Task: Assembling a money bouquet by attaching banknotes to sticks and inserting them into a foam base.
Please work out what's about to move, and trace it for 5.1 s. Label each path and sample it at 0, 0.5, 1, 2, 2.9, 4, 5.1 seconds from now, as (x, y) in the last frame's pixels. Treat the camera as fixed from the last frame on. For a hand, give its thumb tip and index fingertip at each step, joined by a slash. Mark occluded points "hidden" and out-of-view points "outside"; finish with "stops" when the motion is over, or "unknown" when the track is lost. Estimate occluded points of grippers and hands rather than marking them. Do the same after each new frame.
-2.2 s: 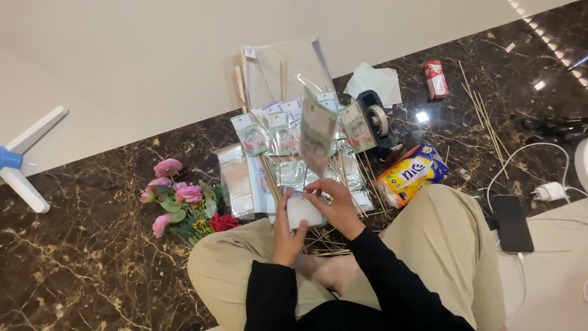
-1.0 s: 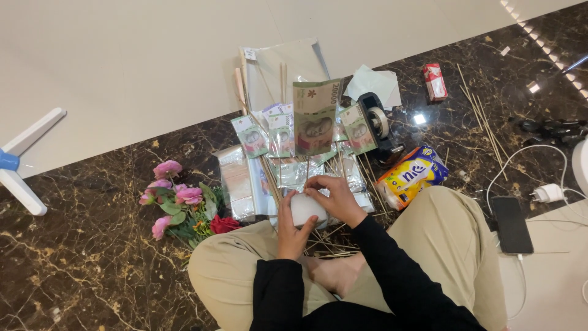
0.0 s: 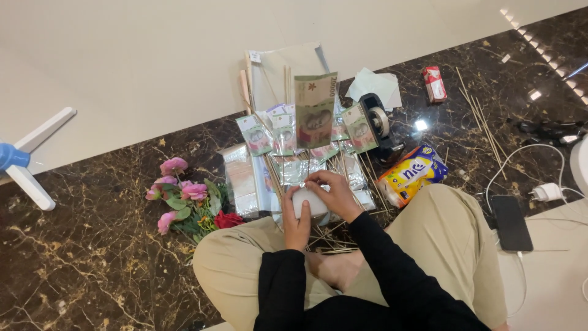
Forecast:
white foam block wrapped in brown cardboard: (311, 204) (312, 206) (313, 207) (327, 225) (328, 223) (316, 208) (344, 233)
green 20000 banknote on a stick: (315, 111) (327, 116) (297, 100) (330, 86) (331, 83) (246, 68) (306, 49)
left hand: (305, 201)/(297, 186) (302, 203)/(300, 185) (301, 202)/(298, 187) (327, 215)/(316, 193) (327, 214)/(319, 198) (300, 201)/(276, 174) (335, 229)/(316, 187)
right hand: (307, 184)/(307, 183) (313, 223)/(314, 184) (311, 226)/(314, 182) (328, 222)/(327, 197) (327, 220)/(328, 204) (338, 237)/(355, 206) (344, 259)/(338, 228)

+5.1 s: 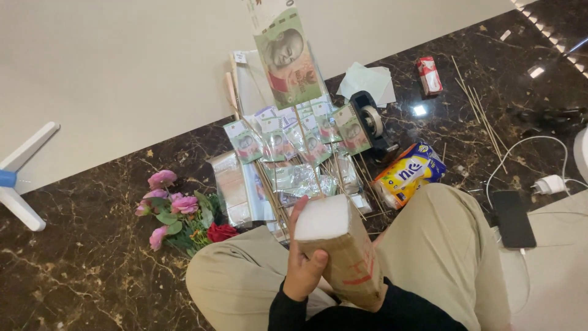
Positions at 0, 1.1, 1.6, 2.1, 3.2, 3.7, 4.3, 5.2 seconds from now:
white foam block wrapped in brown cardboard: (338, 248) (343, 257) (331, 250) (320, 233) (299, 222) (299, 223) (300, 230) (300, 233)
green 20000 banknote on a stick: (286, 53) (296, 47) (263, 47) (247, 53) (241, 91) (243, 94) (251, 95) (276, 88)
piece of clear tape: hidden hidden hidden hidden (393, 138) (395, 155) (392, 154) (389, 161)
left hand: (324, 252)/(305, 203) (343, 278)/(316, 208) (315, 260)/(309, 223) (309, 238)/(301, 212) (299, 210)/(268, 198) (292, 213)/(270, 202) (284, 216)/(278, 200) (274, 213)/(288, 206)
right hand: (340, 274)/(333, 238) outside/(334, 326) (293, 329)/(282, 309) (329, 282)/(314, 271) (398, 139)/(398, 142) (402, 159)/(403, 163) (395, 159)/(398, 159) (392, 167)/(392, 166)

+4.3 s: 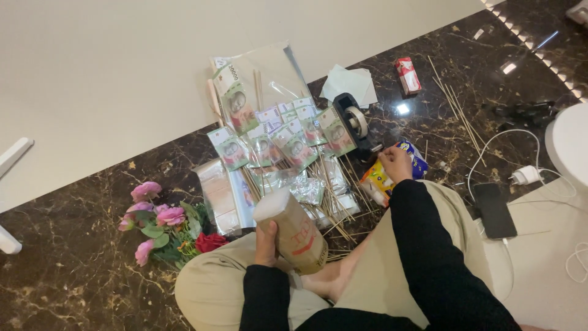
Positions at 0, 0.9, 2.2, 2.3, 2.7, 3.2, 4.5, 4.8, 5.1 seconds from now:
green 20000 banknote on a stick: (234, 98) (259, 90) (307, 87) (309, 88) (309, 88) (312, 87) (307, 85) (313, 85) (300, 81)
piece of clear tape: (377, 151) (374, 158) (298, 214) (299, 214) (297, 216) (298, 212) (299, 214) (304, 214) hidden
right hand: (379, 156)/(382, 155) (377, 163)/(377, 162) (303, 216)/(305, 219) (303, 217)/(306, 220) (303, 218)/(306, 221) (304, 213)/(309, 213) (304, 214)/(314, 210) (310, 214)/(314, 195) (308, 204)/(305, 187)

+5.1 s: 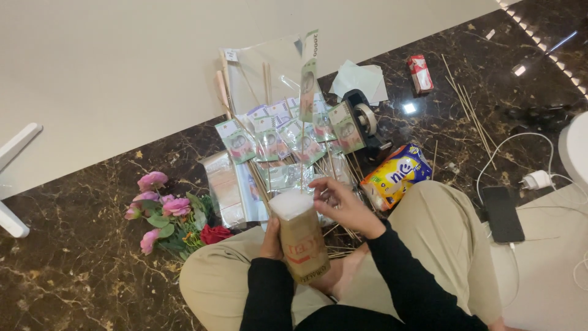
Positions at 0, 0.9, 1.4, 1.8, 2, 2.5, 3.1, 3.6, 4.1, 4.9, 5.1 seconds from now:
white foam block wrapped in brown cardboard: (300, 234) (311, 225) (312, 231) (312, 232) (308, 235) (300, 235) (298, 233) (295, 232) (299, 229) (299, 215) (298, 214)
green 20000 banknote on a stick: (309, 77) (309, 81) (308, 86) (306, 86) (298, 94) (276, 92) (277, 90) (275, 90) (267, 93) (272, 85) (276, 85)
piece of clear tape: hidden hidden hidden hidden hidden (375, 136) (381, 145) (380, 149) (384, 154) (300, 206) (301, 206)
left hand: (276, 218)/(277, 204) (298, 207)/(285, 184) (292, 203)/(295, 191) (288, 201)/(289, 184) (281, 207)/(281, 189) (267, 210)/(270, 191) (267, 209)/(272, 190) (265, 209)/(271, 190) (272, 210)/(269, 193) (294, 209)/(272, 192) (296, 210)/(273, 193)
right hand: (313, 203)/(310, 185) (307, 203)/(311, 182) (307, 201)/(306, 187) (306, 201)/(305, 186) (307, 200)/(307, 183) (376, 136)/(383, 139) (385, 143)/(388, 145) (382, 155)/(385, 155) (384, 163)/(385, 160) (304, 207)/(303, 206) (304, 207)/(303, 207)

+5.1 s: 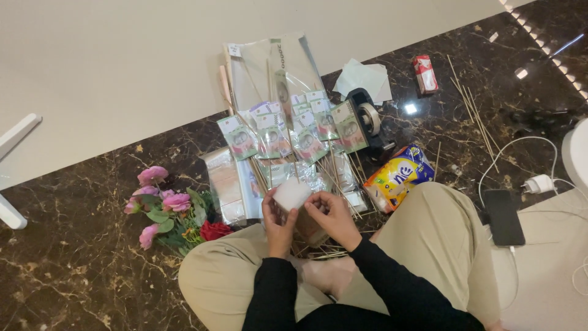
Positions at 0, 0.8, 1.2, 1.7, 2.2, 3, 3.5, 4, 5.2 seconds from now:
white foam block wrapped in brown cardboard: (300, 212) (299, 211) (299, 211) (295, 212) (293, 211) (300, 217) (304, 226) (297, 226) (301, 230)
green 20000 banknote on a stick: (281, 81) (281, 81) (289, 85) (295, 86) (297, 87) (272, 80) (273, 85) (268, 89) (271, 90)
left hand: (298, 209)/(274, 191) (300, 210)/(272, 191) (302, 211)/(273, 191) (302, 211)/(271, 194) (302, 210)/(269, 194) (291, 210)/(268, 193) (283, 206)/(274, 192) (276, 205)/(268, 193) (269, 204)/(269, 192)
right hand: (307, 206)/(306, 205) (307, 205)/(307, 205) (306, 204)/(308, 207) (304, 204)/(308, 206) (306, 204)/(308, 204) (307, 216)/(318, 212) (299, 218)/(292, 197) (294, 236)/(290, 205) (395, 143)/(396, 145)

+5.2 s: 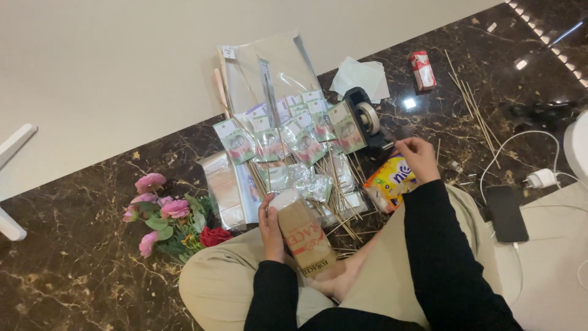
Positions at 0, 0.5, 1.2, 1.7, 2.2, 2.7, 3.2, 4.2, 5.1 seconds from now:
white foam block wrapped in brown cardboard: (301, 233) (301, 233) (301, 233) (300, 225) (301, 222) stops
green 20000 banknote on a stick: (268, 93) (268, 92) (264, 91) (275, 83) (295, 81) (300, 82) (303, 84) (314, 90) (328, 93)
piece of clear tape: (389, 144) (387, 148) (397, 151) (319, 203) (308, 207) (309, 206) (310, 204) (310, 206) (314, 210)
left hand: (269, 207)/(269, 195) (269, 208)/(269, 196) (269, 209)/(268, 196) (282, 212)/(268, 196) (290, 215)/(269, 195) (293, 216)/(270, 195) (296, 216)/(271, 196) (301, 220)/(264, 202) (303, 220)/(268, 199)
right hand: (395, 143)/(396, 145) (390, 151)/(393, 155) (393, 155)/(396, 158) (325, 206)/(322, 200) (310, 208)/(309, 207) (312, 207)/(311, 207) (313, 204)/(313, 207) (312, 206)/(316, 209) (315, 210)/(320, 216)

